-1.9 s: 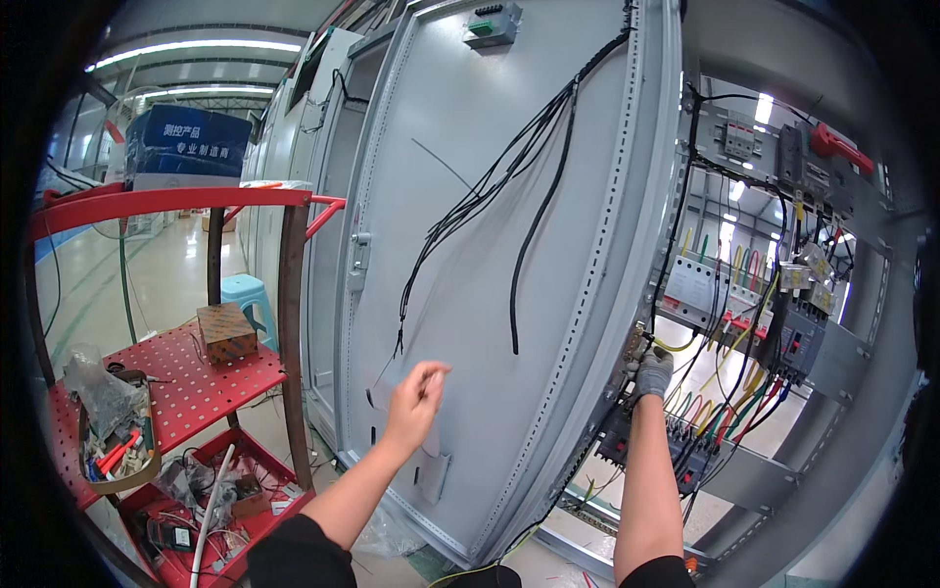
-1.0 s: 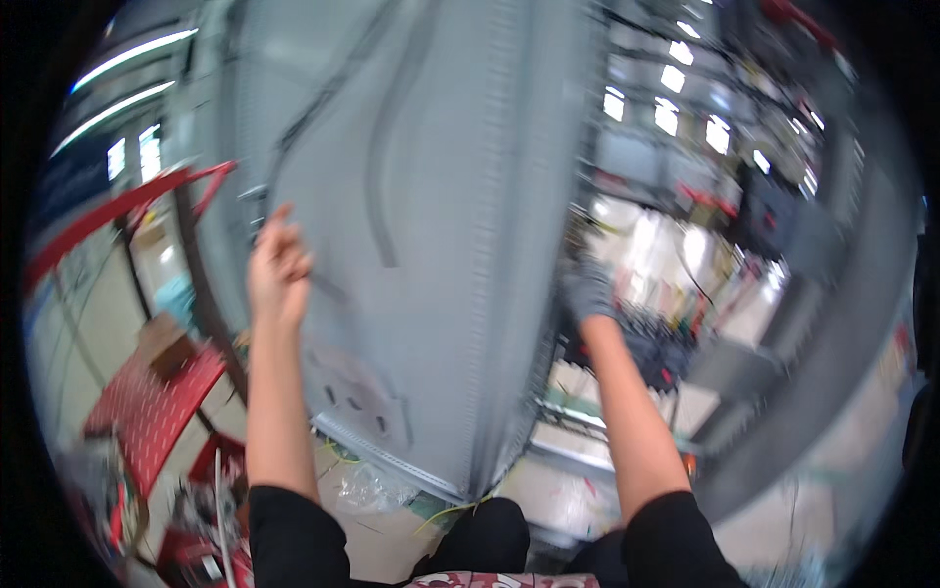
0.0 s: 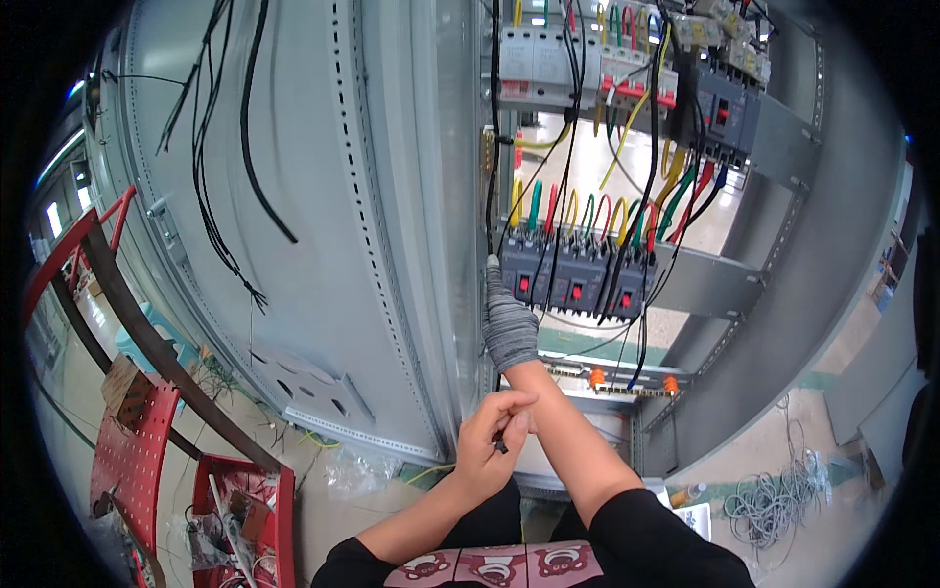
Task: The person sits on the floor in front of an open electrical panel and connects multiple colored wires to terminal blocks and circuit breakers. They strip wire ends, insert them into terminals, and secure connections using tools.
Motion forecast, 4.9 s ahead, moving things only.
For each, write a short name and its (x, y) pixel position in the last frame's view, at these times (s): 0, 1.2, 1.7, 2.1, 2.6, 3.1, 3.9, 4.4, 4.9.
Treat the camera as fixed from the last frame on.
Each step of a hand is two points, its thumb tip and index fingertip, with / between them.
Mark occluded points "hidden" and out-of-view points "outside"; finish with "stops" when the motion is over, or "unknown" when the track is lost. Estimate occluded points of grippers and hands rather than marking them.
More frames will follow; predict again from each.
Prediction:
black spiral-wrapped yellow-green wire: (492, 265) (503, 320) (490, 292) (490, 292) (490, 292) (490, 292) (490, 292) (487, 234) (487, 240)
black cable tie: (501, 441) (477, 384) (519, 362) (533, 359) (549, 349) (525, 340) (515, 264) (487, 236) hidden
black cable tie: (501, 444) (477, 384) (500, 381) (521, 378) (527, 375) (520, 347) (505, 295) (492, 269) (494, 278)
left hand: (522, 418)/(527, 399) (492, 381)/(509, 379) (524, 370)/(538, 359) (528, 375)/(534, 358) (524, 374)/(532, 383) (506, 361)/(512, 371) (521, 285)/(510, 255) (491, 271)/(492, 249) (484, 283)/(481, 252)
right hand: (497, 303)/(493, 259) (516, 358)/(519, 348) (535, 374)/(529, 358) (538, 352)/(538, 354) (542, 357)/(542, 357) (546, 325)/(547, 325) (528, 271)/(527, 257) (495, 261)/(499, 234) (527, 190)/(527, 184)

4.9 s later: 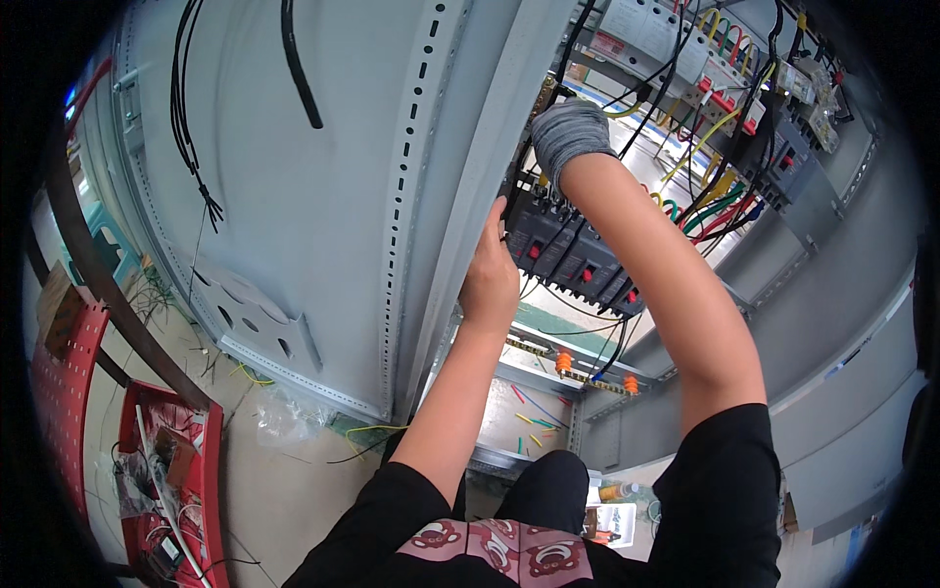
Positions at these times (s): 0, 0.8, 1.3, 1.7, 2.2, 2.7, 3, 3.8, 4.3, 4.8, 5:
black spiral-wrapped yellow-green wire: (508, 191) (514, 175) (517, 160) (520, 158) (524, 146) (536, 127) (539, 124) stops
black cable tie: (504, 235) (508, 209) (511, 194) (520, 197) (508, 190) (496, 183) (496, 183) (497, 183) (512, 195) (509, 217) (508, 202)
left hand: (489, 238)/(498, 203) (499, 211)/(509, 183) (504, 197)/(511, 170) (510, 197)/(519, 170) (515, 171)/(511, 156) (508, 167)/(510, 155) (508, 168)/(511, 156) (512, 169)/(512, 160) (511, 185)/(510, 186) (509, 199)/(510, 191) (504, 193)/(505, 178)
right hand: (558, 150)/(558, 145) (555, 136)/(549, 118) (531, 157)/(527, 152) (543, 139)/(547, 137) (534, 174)/(529, 153) (530, 164)/(528, 153) (531, 164)/(531, 155) (522, 164)/(527, 154) (525, 182)/(521, 165) (529, 172)/(522, 164) (527, 169)/(519, 155)

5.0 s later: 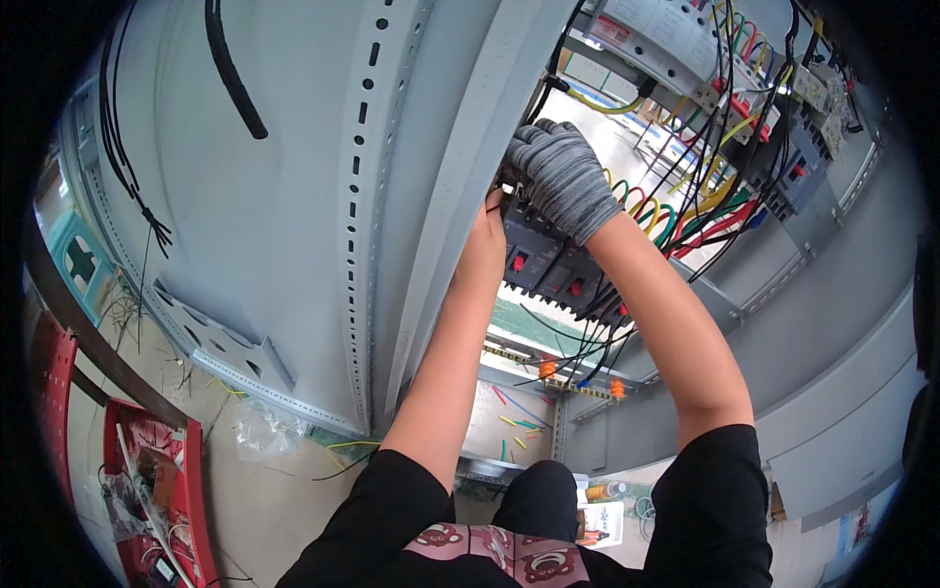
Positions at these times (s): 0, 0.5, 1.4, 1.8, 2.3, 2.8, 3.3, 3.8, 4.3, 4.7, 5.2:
black spiral-wrapped yellow-green wire: (535, 115) (500, 197) (484, 200) (480, 210) (471, 209) (483, 215) (492, 239) (481, 217) (471, 218) (450, 280) (448, 267)
black cable tie: (492, 207) (490, 211) (470, 238) (471, 239) hidden hidden hidden hidden (454, 265) (430, 325) (435, 297)
left hand: (487, 197)/(489, 181) (489, 211)/(490, 197) (471, 234)/(472, 224) (471, 234)/(472, 225) (463, 232)/(464, 221) (476, 237)/(475, 232) (468, 239)/(468, 230) (468, 239)/(471, 228) (458, 259)/(459, 246) (446, 314)/(447, 314) (444, 295)/(442, 293)
right hand: (513, 171)/(505, 155) (513, 171)/(505, 157) (530, 138)/(535, 124) (507, 169)/(499, 158) (492, 172)/(478, 160) (501, 185)/(496, 172) (515, 190)/(514, 170) (521, 182)/(506, 168) (476, 344)/(474, 308) outside outside

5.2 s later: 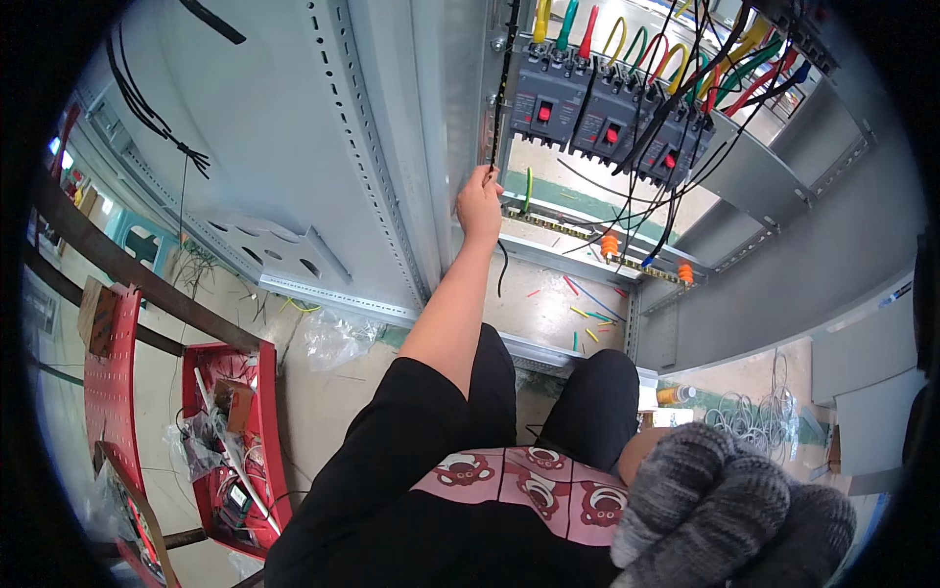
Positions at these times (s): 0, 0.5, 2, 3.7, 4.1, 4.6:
black spiral-wrapped yellow-green wire: (495, 147) (493, 161) (523, 225) (516, 248) (513, 255) (520, 261)
black cable tie: (486, 178) hidden hidden (497, 330) (504, 352) hidden
left hand: (494, 174)/(494, 174) (493, 193)/(490, 196) (517, 292)/(520, 287) (512, 322)/(506, 318) (509, 336)/(506, 348) (513, 337)/(521, 340)
right hand: outside/(688, 587) outside/(516, 585) (534, 297)/(530, 290) (520, 316)/(514, 307) (519, 319)/(515, 312) (526, 331)/(523, 315)

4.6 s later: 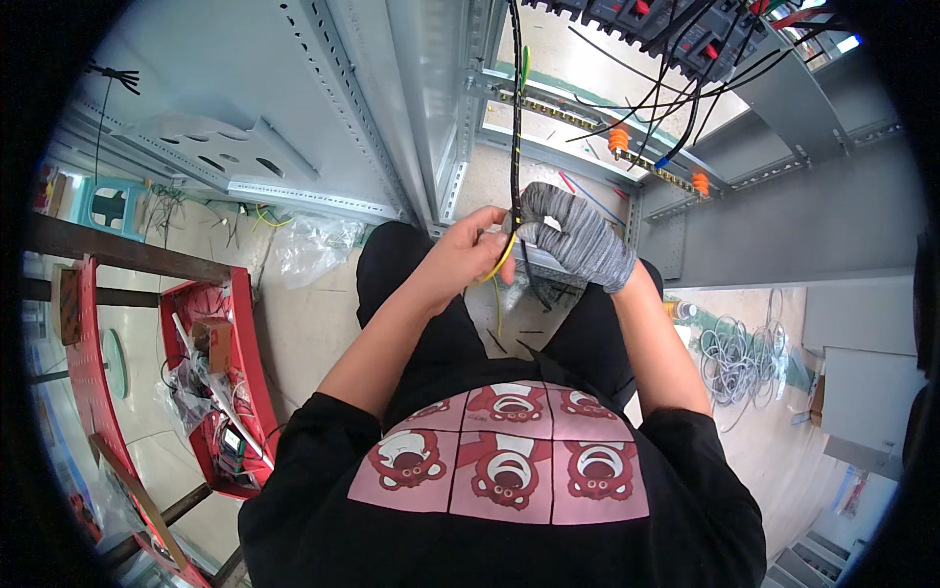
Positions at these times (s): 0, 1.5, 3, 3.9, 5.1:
black spiral-wrapped yellow-green wire: (515, 147) (520, 151) (529, 160) (532, 175) (523, 174)
black cable tie: hidden hidden (493, 269) (488, 308) (492, 287)
left hand: (508, 239)/(517, 242) (507, 270)/(495, 273) (506, 274)/(501, 271) (513, 308)/(505, 310) (496, 286)/(490, 282)
right hand: (524, 232)/(519, 212) (513, 240)/(521, 232) (524, 254)/(530, 257) (534, 272)/(531, 261) (514, 268)/(523, 265)

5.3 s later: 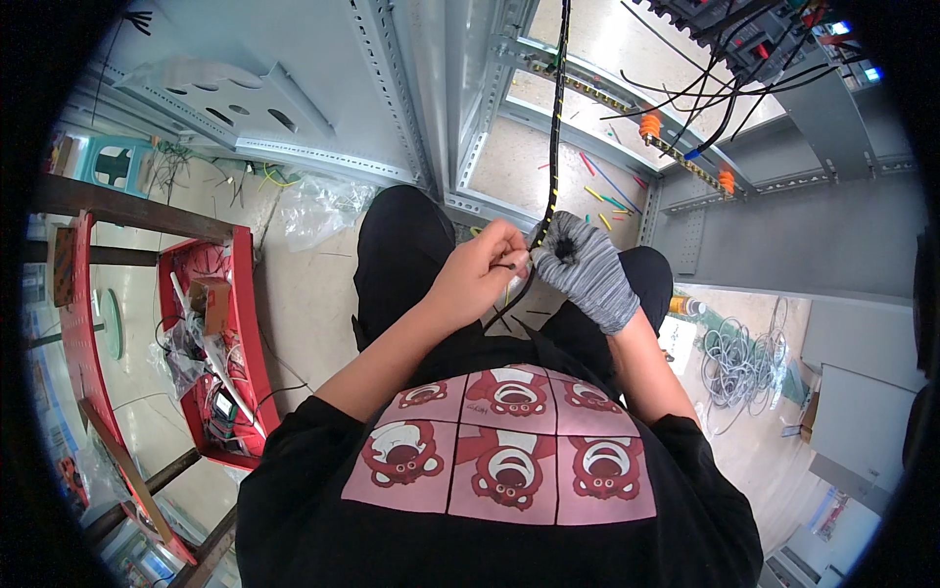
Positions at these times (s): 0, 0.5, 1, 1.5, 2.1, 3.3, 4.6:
black spiral-wrapped yellow-green wire: (555, 147) (550, 120) (501, 28) (517, 13) (518, 21) (523, 39) (529, 18)
black cable tie: (504, 266) (504, 240) hidden hidden (506, 48) (544, 92) (562, 25)
left hand: (524, 258)/(520, 255) (526, 242)/(523, 247) (516, 45)/(511, 45) (510, 31)/(506, 33) (519, 40)/(510, 42) (551, 113)/(541, 67) (517, 46)/(514, 45)
right hand: (536, 257)/(543, 247) (554, 196)/(544, 187) (518, 91)/(517, 92) (547, 59)/(532, 46) outside (555, 98)/(554, 89) (600, 14)/(594, 10)

